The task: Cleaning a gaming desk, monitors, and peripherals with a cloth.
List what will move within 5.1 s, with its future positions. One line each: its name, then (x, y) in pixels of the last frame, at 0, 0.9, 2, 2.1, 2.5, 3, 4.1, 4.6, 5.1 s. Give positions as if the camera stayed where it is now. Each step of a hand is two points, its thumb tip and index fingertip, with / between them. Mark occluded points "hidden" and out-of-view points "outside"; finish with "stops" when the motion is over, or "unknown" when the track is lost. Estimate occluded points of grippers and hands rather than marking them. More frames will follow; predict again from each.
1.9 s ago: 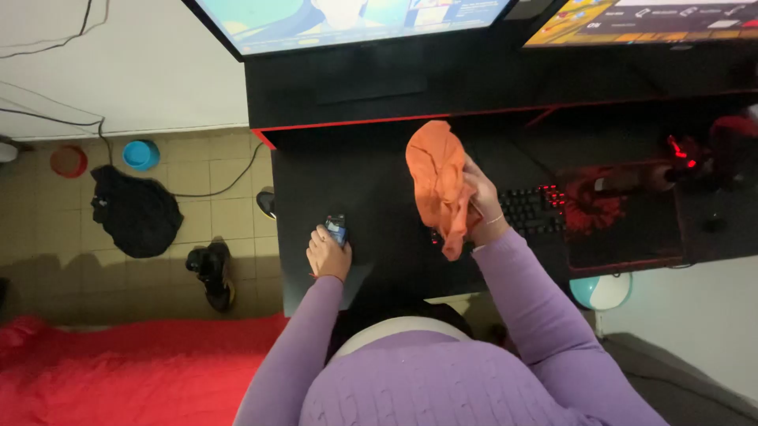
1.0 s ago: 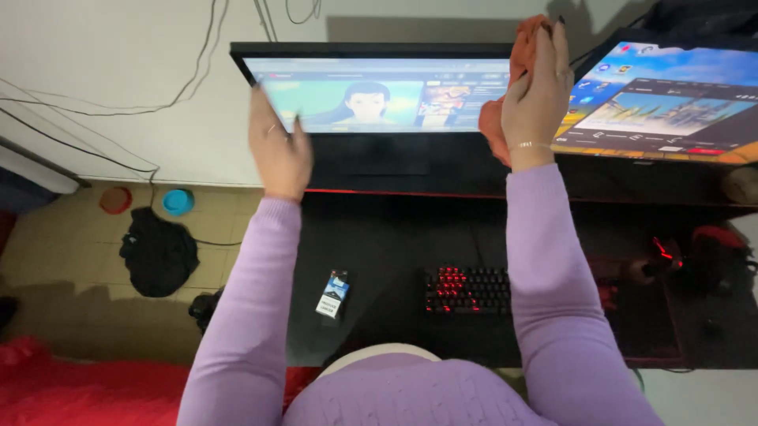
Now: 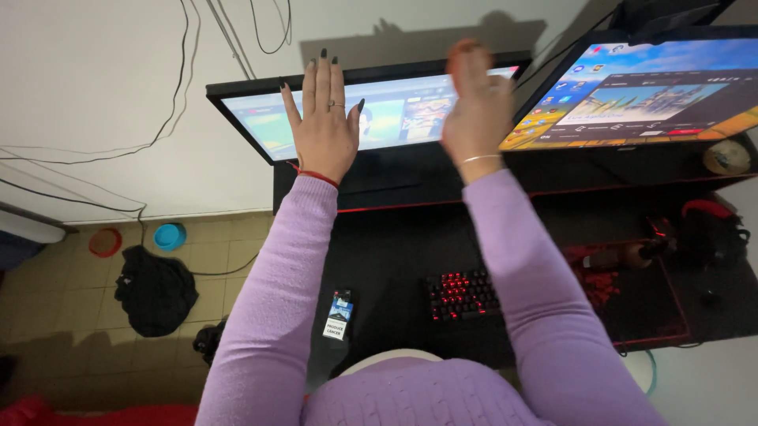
orange cloth: (462, 69) (434, 117) (402, 124) (370, 122) (262, 112) (276, 110) (484, 106) (448, 146) (437, 185)
left hand: (355, 109)/(333, 65) (244, 110)/(196, 82) (235, 126)/(226, 98) (238, 127)/(230, 101) (240, 130)/(244, 106) (236, 137)/(243, 108) (340, 127)/(322, 79) (381, 105)/(363, 63) (385, 109)/(368, 63)
right hand: (468, 99)/(471, 48) (447, 106)/(454, 58) (414, 119)/(416, 68) (380, 126)/(376, 71) (279, 137)/(259, 89) (303, 140)/(268, 97) (510, 92)/(542, 45) (474, 122)/(501, 97) (455, 158)/(466, 141)

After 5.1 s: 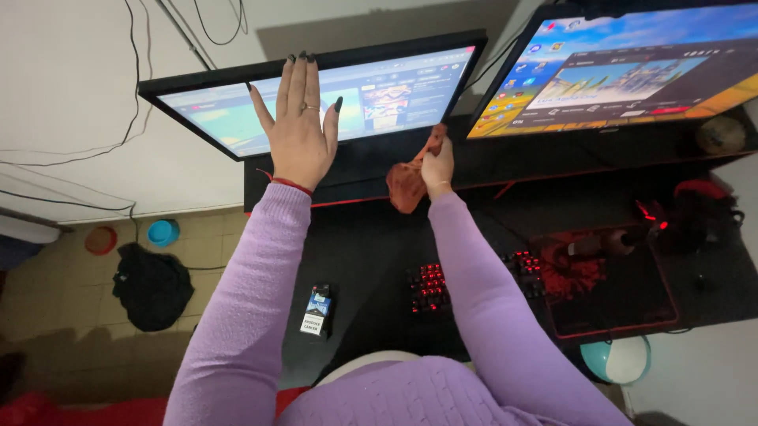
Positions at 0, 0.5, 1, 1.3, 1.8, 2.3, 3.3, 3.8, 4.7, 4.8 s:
orange cloth: (412, 178) (541, 171) (589, 121) (668, 114) (596, 119) (566, 122) (716, 72) (706, 120) (585, 127) (649, 117)
black webcam: (604, 5) (604, 5) (604, 5) (604, 5) (604, 5) (604, 5) (649, 21) (631, 20) outside (514, 3)
left hand: (332, 107)/(308, 62) (437, 92)/(433, 40) (530, 78)/(534, 22) (526, 79)/(538, 20) (523, 82)/(534, 18) (518, 99)/(532, 31) (615, 47)/(620, 14) (599, 41)/(607, 10) (475, 9)/outside (482, 5)/outside
right hand: (429, 149)/(440, 131) (590, 128)/(600, 84) (622, 63)/(642, 3) (702, 58)/outside (627, 68)/(647, 9) (600, 67)/(620, 14) (747, 37)/outside (749, 58)/(755, 2) (610, 88)/(623, 31) (679, 74)/(705, 18)

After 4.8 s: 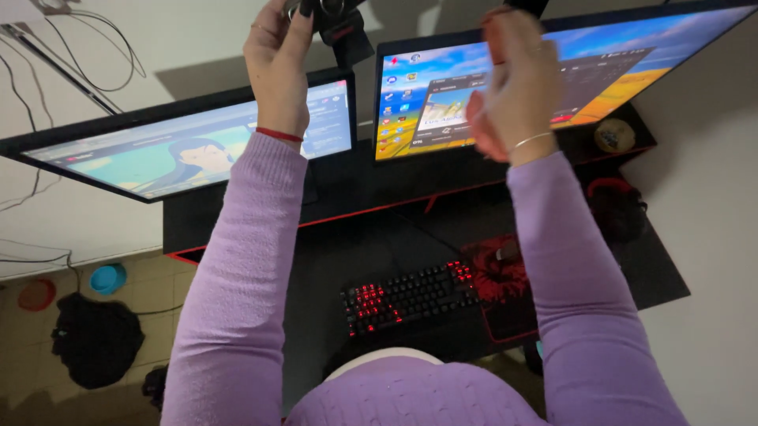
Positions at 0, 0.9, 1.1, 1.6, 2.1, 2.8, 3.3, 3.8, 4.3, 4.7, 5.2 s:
orange cloth: (486, 106) (427, 119) (405, 119) (457, 106) (457, 112) (403, 20) (454, 105) (498, 98) (555, 103) (525, 113) (660, 82)
black webcam: (334, 12) (388, 12) (380, 13) (409, 18) (419, 19) (444, 14) (422, 28) (416, 17) stops
left hand: (302, 15)/outside (365, 16)/outside (359, 11)/outside (386, 34)/(383, 2) (398, 43)/outside (406, 49)/(391, 1) (402, 51)/(389, 7) (384, 52)/outside (376, 110)/(348, 72) (508, 86)/(529, 19) (485, 83)/(496, 24)
right hand: (503, 68)/(501, 17) (442, 88)/(438, 32) (421, 91)/(409, 35) (480, 81)/(472, 27) (481, 68)/(485, 12) (414, 63)/(389, 35) (472, 44)/outside (517, 38)/outside (579, 60)/(580, 8) (548, 58)/(550, 9) (717, 30)/outside

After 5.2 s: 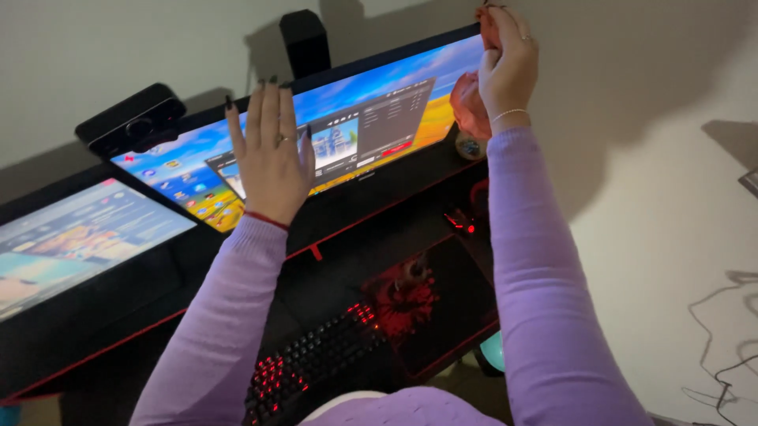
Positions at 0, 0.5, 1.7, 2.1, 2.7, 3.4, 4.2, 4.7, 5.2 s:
orange cloth: (471, 99) (465, 113) hidden (315, 34) (319, 25) (308, 50) (429, 22) (381, 206) (342, 293)
left hand: (306, 137)/(284, 89) (303, 138)/(281, 90) (319, 140)/(296, 92) (312, 142)/(295, 94) (309, 137)/(292, 90) (311, 137)/(294, 88) (310, 139)/(292, 90) (324, 177)/(305, 128) (298, 271)/(298, 267)
right hand: (497, 51)/(490, 13) (499, 72)/(502, 34) unknown

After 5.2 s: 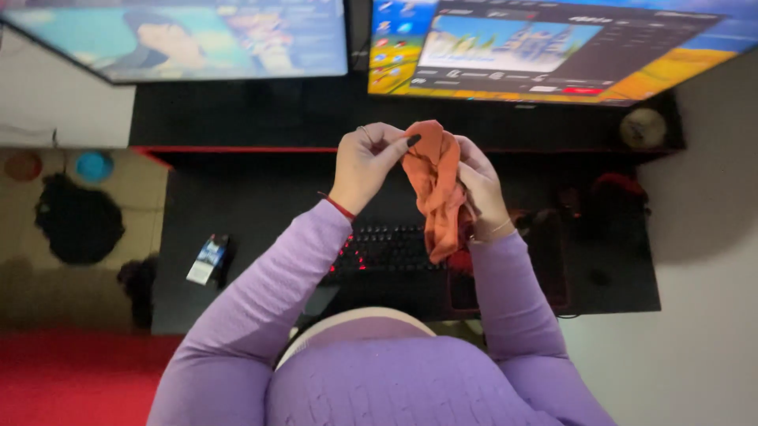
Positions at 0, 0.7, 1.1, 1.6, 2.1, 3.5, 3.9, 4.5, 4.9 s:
orange cloth: (436, 187) (285, 218) (231, 245) (229, 236) (233, 237) (206, 234) (200, 228) (258, 249) (255, 244)
left hand: (406, 144)/(406, 141) (225, 185)/(230, 190) (188, 239)/(215, 230) (190, 233)/(192, 234) (178, 238)/(179, 245) (152, 218)/(192, 206) (124, 220)/(143, 219) (210, 252)/(189, 219) (243, 266)/(251, 251)
right hand: (453, 156)/(440, 139) (310, 202)/(308, 195) (228, 226)/(229, 223) (258, 216)/(263, 214) (259, 195)/(259, 199) (235, 238)/(233, 206) (280, 239)/(291, 239) (257, 207)/(251, 208) (256, 198)/(246, 201)

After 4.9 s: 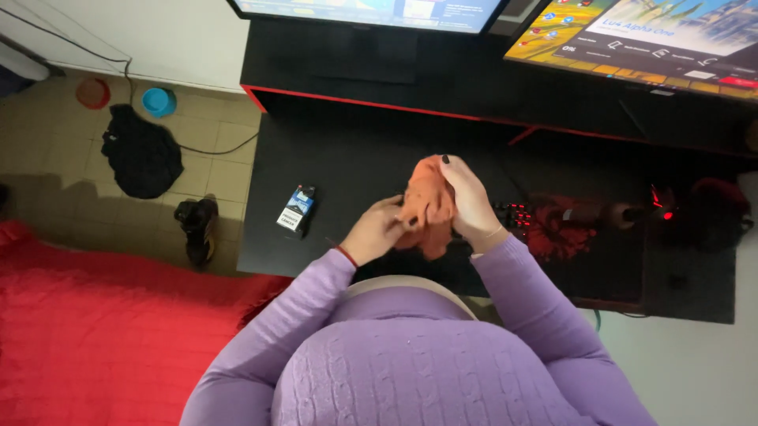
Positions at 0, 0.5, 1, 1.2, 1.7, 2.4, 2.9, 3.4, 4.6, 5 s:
orange cloth: (428, 207) (398, 220) (465, 94) (468, 76) (515, 54) (446, 77) (508, 121) (497, 50) (422, 93) (426, 95)
left hand: (407, 227)/(415, 213) (394, 198)/(398, 199) (379, 199)/(385, 184) (381, 197)/(387, 187) (361, 204)/(366, 197) (385, 196)/(392, 194) (389, 203)/(393, 202) (376, 210)/(381, 209) (322, 94)/(283, 64) (324, 96)/(283, 65)
right hand: (445, 161)/(430, 163) (407, 214)/(398, 178) (447, 124)/(453, 95) (442, 101)/(452, 77) (484, 68)/(504, 49) (439, 108)/(436, 84) (513, 75)/(526, 65) (454, 57)/(475, 45) (411, 41)/(416, 42) (412, 48)/(414, 33)

